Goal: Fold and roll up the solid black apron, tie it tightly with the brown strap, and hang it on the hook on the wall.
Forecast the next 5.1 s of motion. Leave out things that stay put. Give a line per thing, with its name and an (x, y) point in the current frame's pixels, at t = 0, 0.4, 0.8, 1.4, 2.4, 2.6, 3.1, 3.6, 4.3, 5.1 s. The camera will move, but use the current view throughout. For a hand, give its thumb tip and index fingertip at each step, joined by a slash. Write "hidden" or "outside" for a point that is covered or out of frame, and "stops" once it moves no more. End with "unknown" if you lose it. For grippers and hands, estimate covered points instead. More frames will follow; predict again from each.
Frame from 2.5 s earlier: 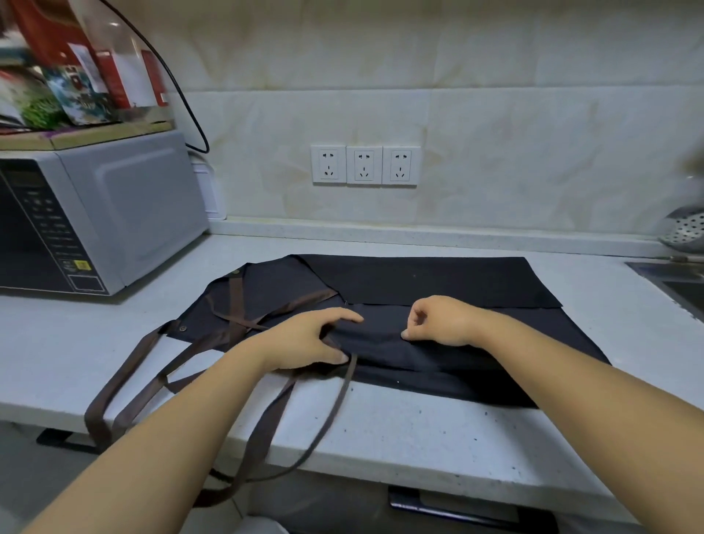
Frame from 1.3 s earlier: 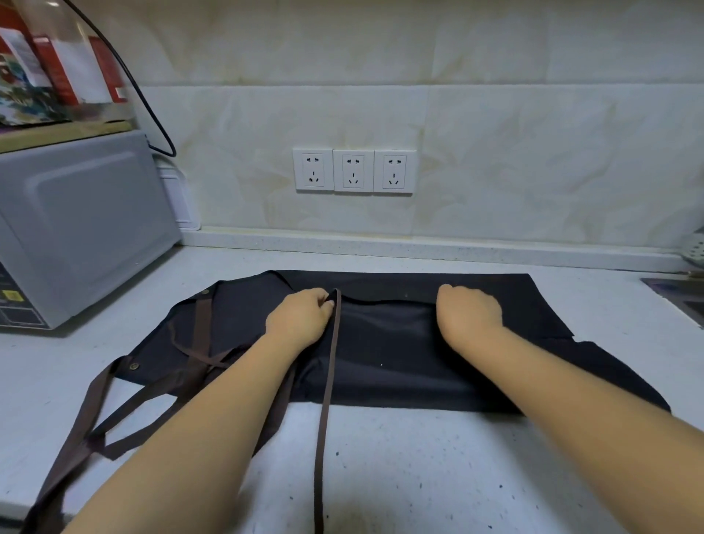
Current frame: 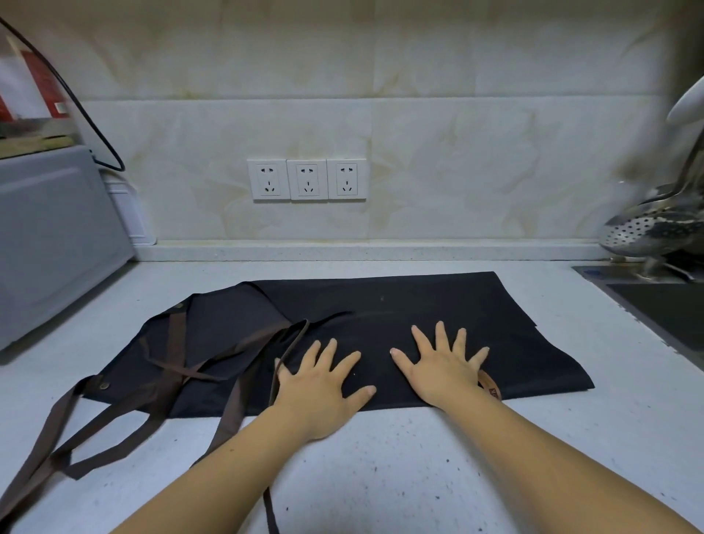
black apron with brown straps: (352, 339) (354, 357) (334, 365) (320, 370) (321, 363) (317, 360) (318, 370) (318, 360) (330, 363) (336, 364)
left hand: (372, 386)/(357, 349) (355, 398)/(345, 363) (254, 345)/(261, 314) (256, 398)/(234, 378) (225, 374)/(202, 396) (226, 368)/(202, 394) (252, 379)/(232, 383) (271, 346)/(271, 324) (391, 390)/(379, 353) (330, 447)/(383, 394)
right hand: (395, 347)/(417, 323) (399, 363)/(415, 339) (344, 371)/(349, 344) (334, 340)/(340, 317) (334, 326)/(350, 304) (309, 383)/(319, 347) (316, 388)/(324, 351) (317, 387)/(324, 350) (425, 350)/(432, 337) (461, 452)/(412, 383)

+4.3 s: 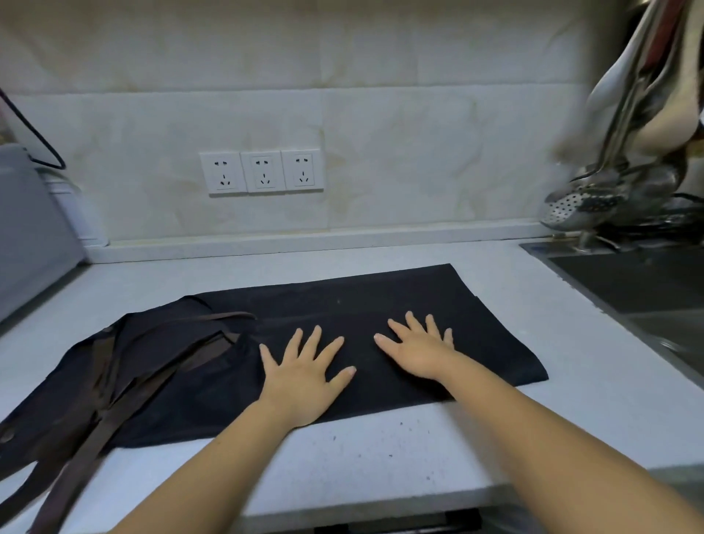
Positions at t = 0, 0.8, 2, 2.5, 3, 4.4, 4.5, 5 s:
black apron with brown straps: (292, 347) (294, 346) (311, 345) (291, 344) (295, 343) (311, 349) stops
left hand: (350, 366)/(339, 334) (291, 423)/(341, 370) (299, 354)/(305, 340) (380, 362)/(392, 342) (383, 360)/(393, 339) (121, 366)/(117, 370) (129, 371)/(121, 375) (290, 374)/(295, 347)
right hand: (381, 327)/(390, 315) (414, 415)/(369, 359) (422, 342)/(425, 345) (431, 343)/(430, 321) (418, 338)/(435, 315) (311, 372)/(322, 331) (309, 370)/(319, 330) (311, 362)/(313, 333)

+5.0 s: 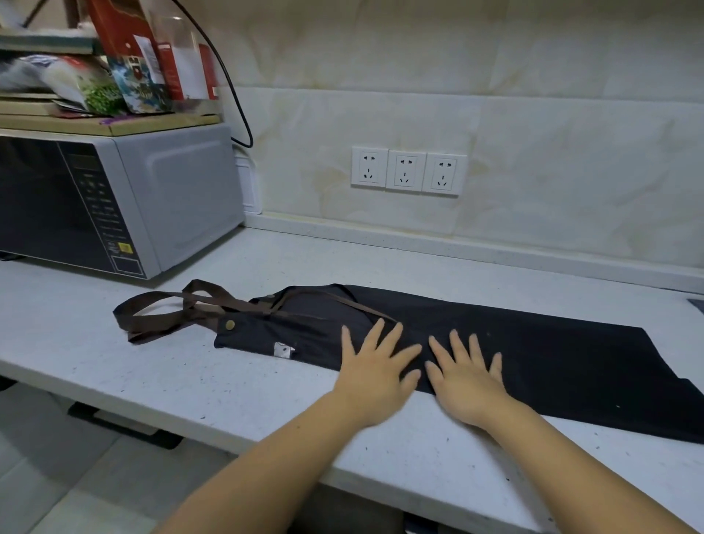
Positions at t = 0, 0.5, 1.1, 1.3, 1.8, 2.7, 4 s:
black apron with brown straps: (424, 347) (432, 339) (436, 358) (432, 361) (442, 359) (410, 358) (407, 354)
left hand: (409, 365)/(414, 341) (463, 373)/(459, 344) (424, 344)/(414, 366) (406, 316)/(407, 365) (451, 360)/(443, 370) (492, 362)/(495, 337) (275, 322)/(264, 301)
right hand: (428, 359)/(431, 333) (474, 323)/(470, 288) (529, 381)/(515, 376) (525, 379)/(513, 379) (529, 362)/(518, 371) (613, 371)/(650, 365) (437, 351)/(448, 327)

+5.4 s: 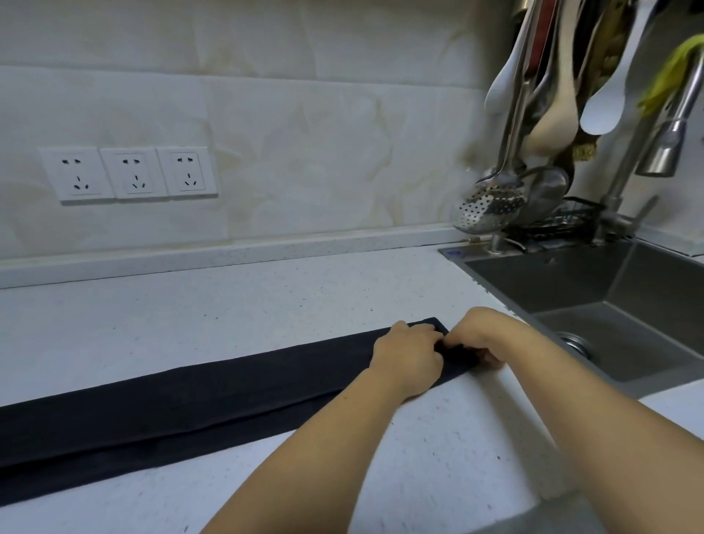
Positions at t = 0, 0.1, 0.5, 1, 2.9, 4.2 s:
black apron with brown straps: (165, 413) (165, 411) (166, 412) (168, 412) (175, 411) (180, 410)
left hand: (429, 348)/(442, 341) (428, 348)/(436, 345) (433, 346)/(431, 341) (418, 351)/(422, 333) (409, 335)/(411, 335) (412, 332)/(403, 325)
right hand: (451, 349)/(463, 351) (451, 351)/(461, 349) (449, 343)/(450, 345) (436, 352)/(431, 344) (440, 351)/(432, 362) (423, 357)/(429, 366)

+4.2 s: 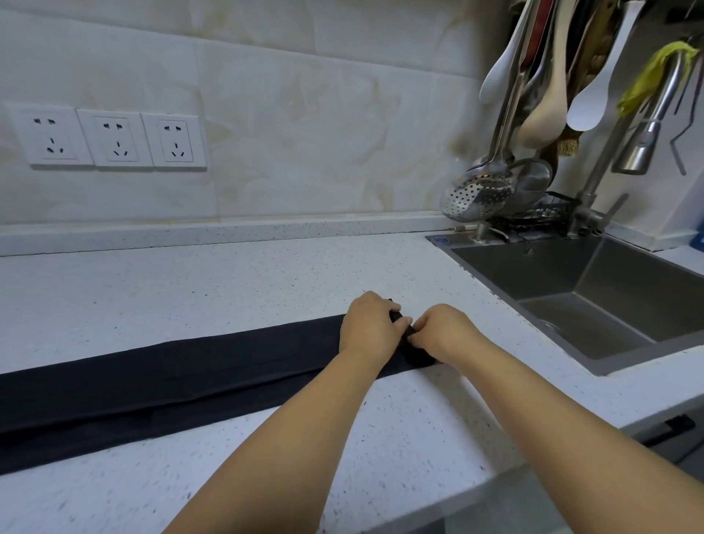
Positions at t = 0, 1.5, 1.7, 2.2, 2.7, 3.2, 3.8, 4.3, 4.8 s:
black apron with brown straps: (171, 385) (157, 387) (153, 389) (142, 394) (133, 395) (118, 400) (111, 402) (102, 405) (81, 412)
left hand: (405, 311)/(395, 305) (373, 323)/(372, 317) (364, 339)/(368, 320) (352, 357)/(361, 345) (352, 352)/(346, 356) (339, 366)/(340, 348) (348, 366)/(337, 366) (345, 380)/(328, 323) (335, 379)/(322, 335)
right hand: (415, 336)/(421, 344) (391, 338)/(395, 342) (385, 330)/(386, 332) (368, 328)/(366, 339) (358, 326)/(357, 321) (356, 324)/(350, 323) (327, 328)/(329, 329) (329, 339)/(338, 342) (309, 341)/(306, 337)

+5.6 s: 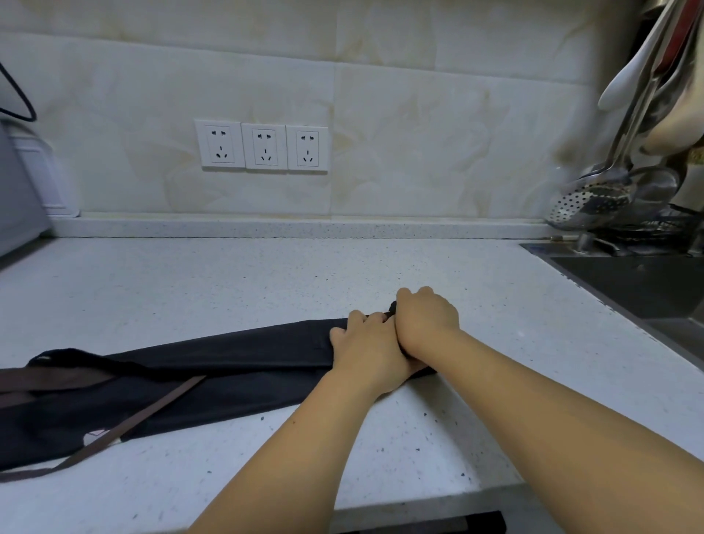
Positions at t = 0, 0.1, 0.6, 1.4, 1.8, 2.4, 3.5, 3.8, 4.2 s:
black apron with brown straps: (236, 374) (233, 375) (274, 330) (228, 334) (199, 350) (193, 356) (203, 361) stops
left hand: (431, 348)/(409, 334) (429, 355)/(412, 335) (423, 368)/(406, 372) (280, 414)/(283, 391) (247, 444)/(230, 402) (219, 436)/(219, 422) (214, 415)/(215, 415) (219, 426)/(214, 419) (229, 429)/(222, 403)
right hand: (404, 316)/(407, 306) (407, 319)/(411, 307) (422, 339)/(435, 316) (324, 391)/(328, 379) (273, 400)/(292, 404) (265, 397)/(284, 408) (266, 398)/(267, 398) (267, 409)/(275, 397) (265, 391)/(281, 402)

